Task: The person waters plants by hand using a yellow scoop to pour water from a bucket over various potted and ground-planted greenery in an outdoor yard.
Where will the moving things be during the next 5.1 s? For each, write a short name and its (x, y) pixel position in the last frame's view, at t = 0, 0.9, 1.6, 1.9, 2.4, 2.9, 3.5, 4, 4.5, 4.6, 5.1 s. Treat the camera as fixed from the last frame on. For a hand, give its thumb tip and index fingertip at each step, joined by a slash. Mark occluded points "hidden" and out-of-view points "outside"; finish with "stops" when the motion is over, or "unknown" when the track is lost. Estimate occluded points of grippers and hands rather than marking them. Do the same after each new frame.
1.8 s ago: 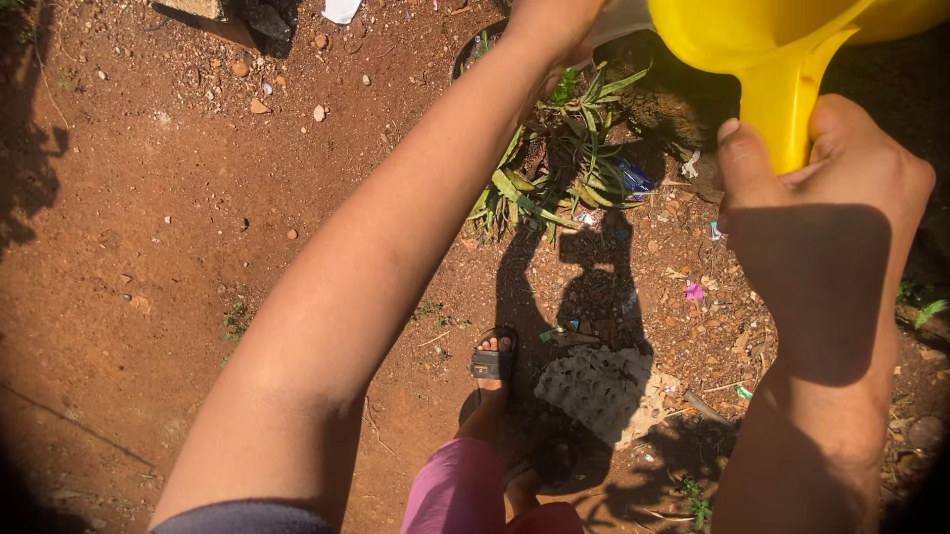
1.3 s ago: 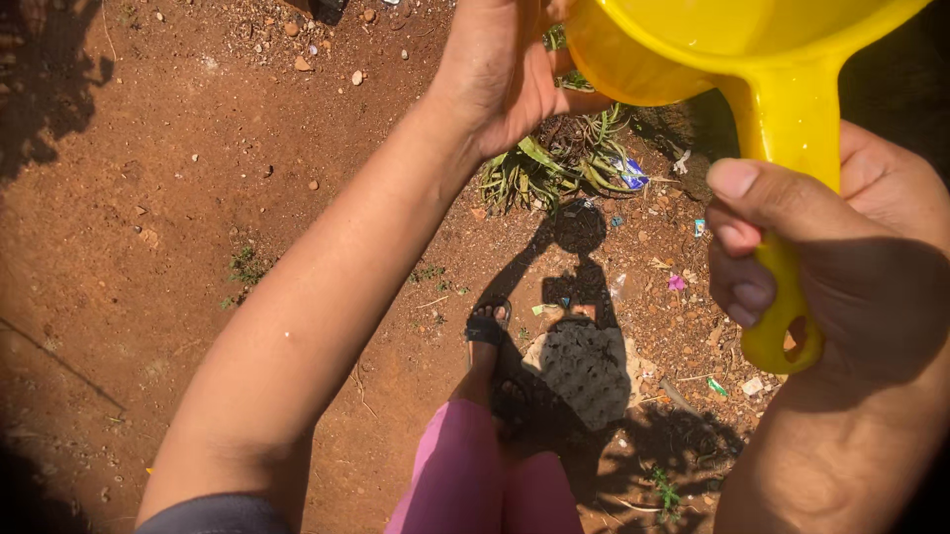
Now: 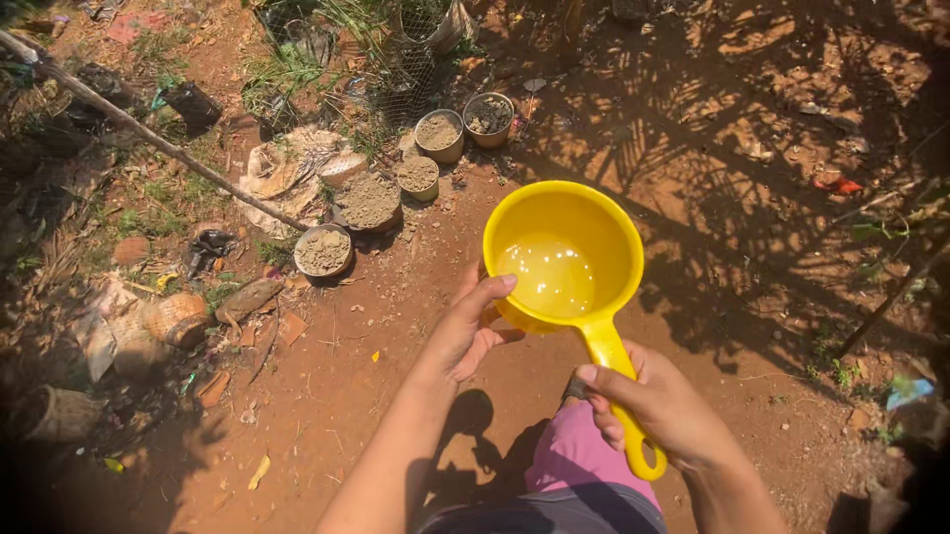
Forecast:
yellow plastic scoop: (566, 260) outside outside outside outside outside outside outside outside outside outside
left hand: (504, 285)/(503, 250) outside outside outside outside outside outside outside outside outside outside
right hand: (593, 376)/(602, 385) outside outside outside outside outside outside outside outside outside outside

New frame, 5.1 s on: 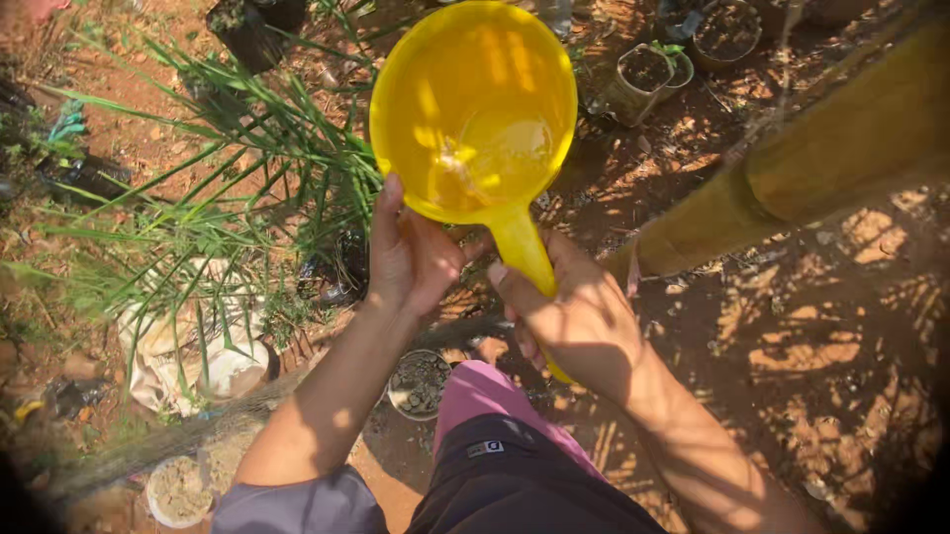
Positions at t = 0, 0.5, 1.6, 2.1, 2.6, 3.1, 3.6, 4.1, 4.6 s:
yellow plastic scoop: (475, 122) (920, 464) outside outside outside outside outside outside outside
left hand: (388, 181)/(445, 152) outside/(795, 420) outside outside outside outside outside outside outside
right hand: (495, 272)/(497, 258) outside outside outside outside outside outside outside outside

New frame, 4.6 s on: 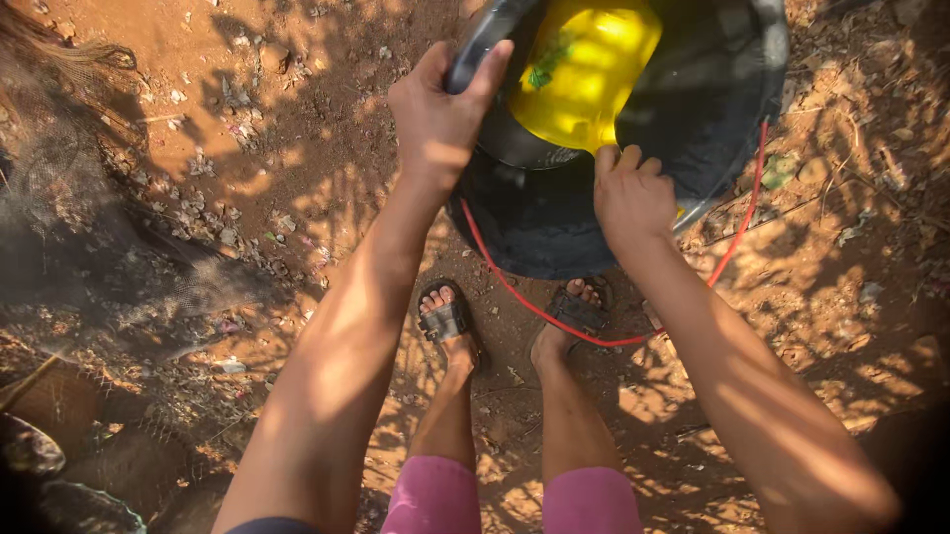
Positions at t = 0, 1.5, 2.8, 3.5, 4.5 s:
yellow plastic scoop: (583, 71) (285, 182) hidden outside outside
black bucket with red handle: (616, 126) (398, 292) hidden hidden hidden
left hand: (502, 48)/(466, 80) (221, 183)/(303, 134) outside outside outside
right hand: (610, 173)/(618, 159) (363, 395)/(384, 384) unknown

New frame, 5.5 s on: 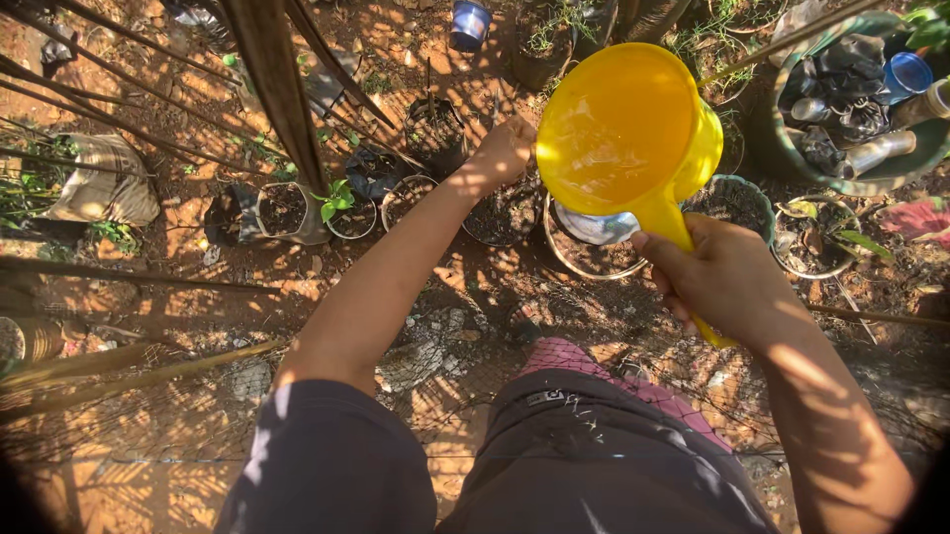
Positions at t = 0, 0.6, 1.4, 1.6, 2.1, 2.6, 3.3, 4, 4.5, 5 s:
yellow plastic scoop: (628, 136) (589, 125) (703, 159) (875, 180) outside outside outside outside outside outside
left hand: (537, 136)/(539, 147) (528, 141)/(513, 120) (579, 129)/(583, 137) (677, 157)/(683, 167) (948, 183)/(935, 200) outside outside outside outside outside
right hand: (629, 237)/(662, 281) (598, 221)/(627, 256) (745, 250)/(765, 290) (912, 300)/(919, 337) outside outside outside outside outside outside

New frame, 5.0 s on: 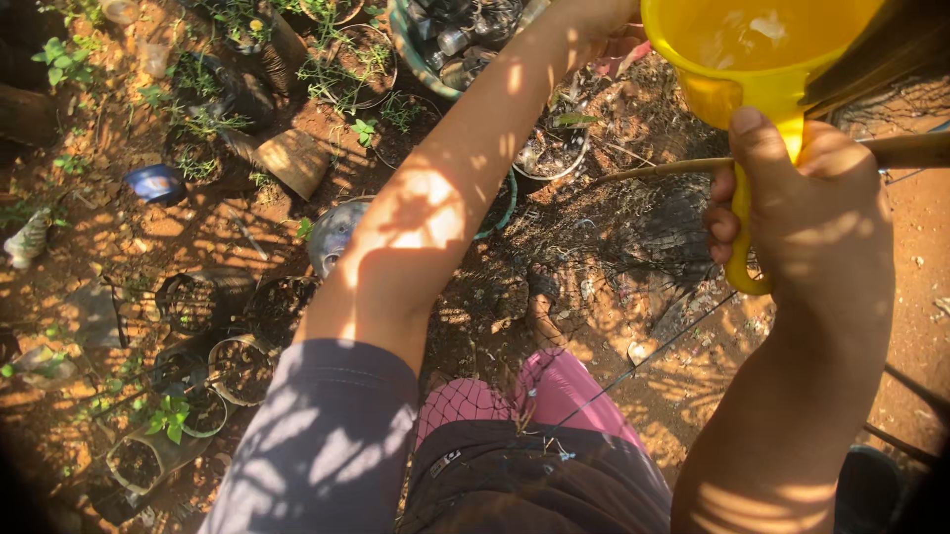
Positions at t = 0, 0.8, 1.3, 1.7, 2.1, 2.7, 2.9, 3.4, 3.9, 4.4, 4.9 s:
yellow plastic scoop: (757, 52) (150, 404) (306, 375) (350, 351) (322, 365) (262, 376) (250, 372) (197, 351) (197, 326) (200, 320) (165, 329)
left hand: outside/(665, 22) (158, 355)/(183, 341) (333, 325)/(334, 305) (391, 275)/(382, 256) (374, 297)/(370, 283) (313, 300)/(318, 285) (306, 285)/(318, 271) (287, 260)/(293, 258) (257, 260)/(268, 259) (238, 264)/(254, 261) (246, 253)/(257, 251)
right hand: (744, 117)/(729, 170) (246, 482)/(283, 493) (368, 464)/(398, 448) (403, 449)/(440, 430) (381, 456)/(418, 437) (323, 452)/(363, 431) (318, 448)/(359, 434) (268, 426)/(309, 394) (260, 399)/(304, 373) (261, 393)/(304, 366) (230, 392)/(272, 376)

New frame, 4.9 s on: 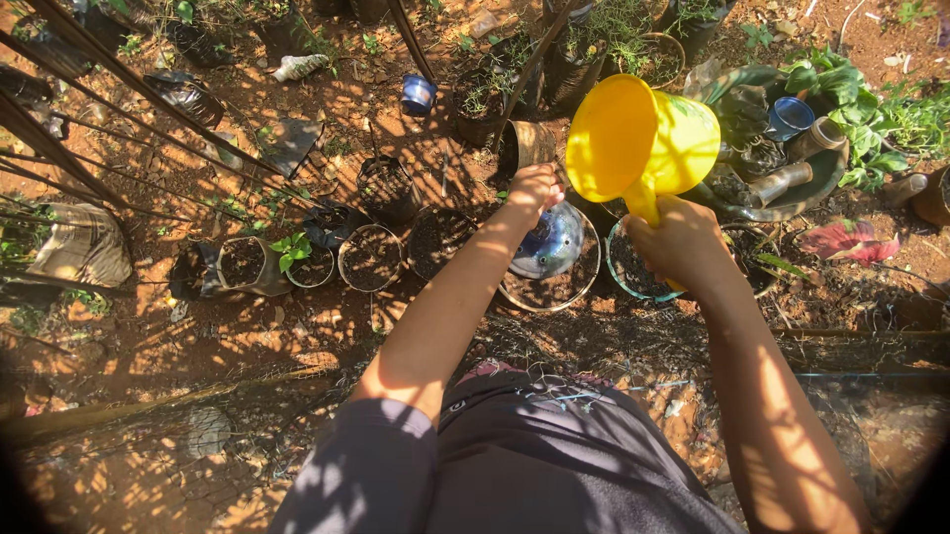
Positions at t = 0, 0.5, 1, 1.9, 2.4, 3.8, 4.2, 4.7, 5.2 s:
yellow plastic scoop: (640, 145) (630, 143) (636, 151) (682, 240) (668, 250) (296, 208) (217, 181) (186, 166) (156, 164)
left hand: (553, 165)/(556, 170) (541, 164)/(547, 169) (560, 171)/(564, 177) (590, 231)/(599, 237) (578, 244)/(585, 247) (347, 228)/(348, 218) (312, 222)/(315, 208) (285, 192)/(294, 195) (251, 180)/(268, 183)
right hand: (628, 215)/(645, 229) (621, 214)/(640, 226) (634, 232)/(649, 249) (685, 332)/(700, 332) (673, 332)/(689, 336) (345, 306)/(337, 295) (239, 252)/(271, 252) (214, 239)/(238, 236) (177, 236)/(202, 232)

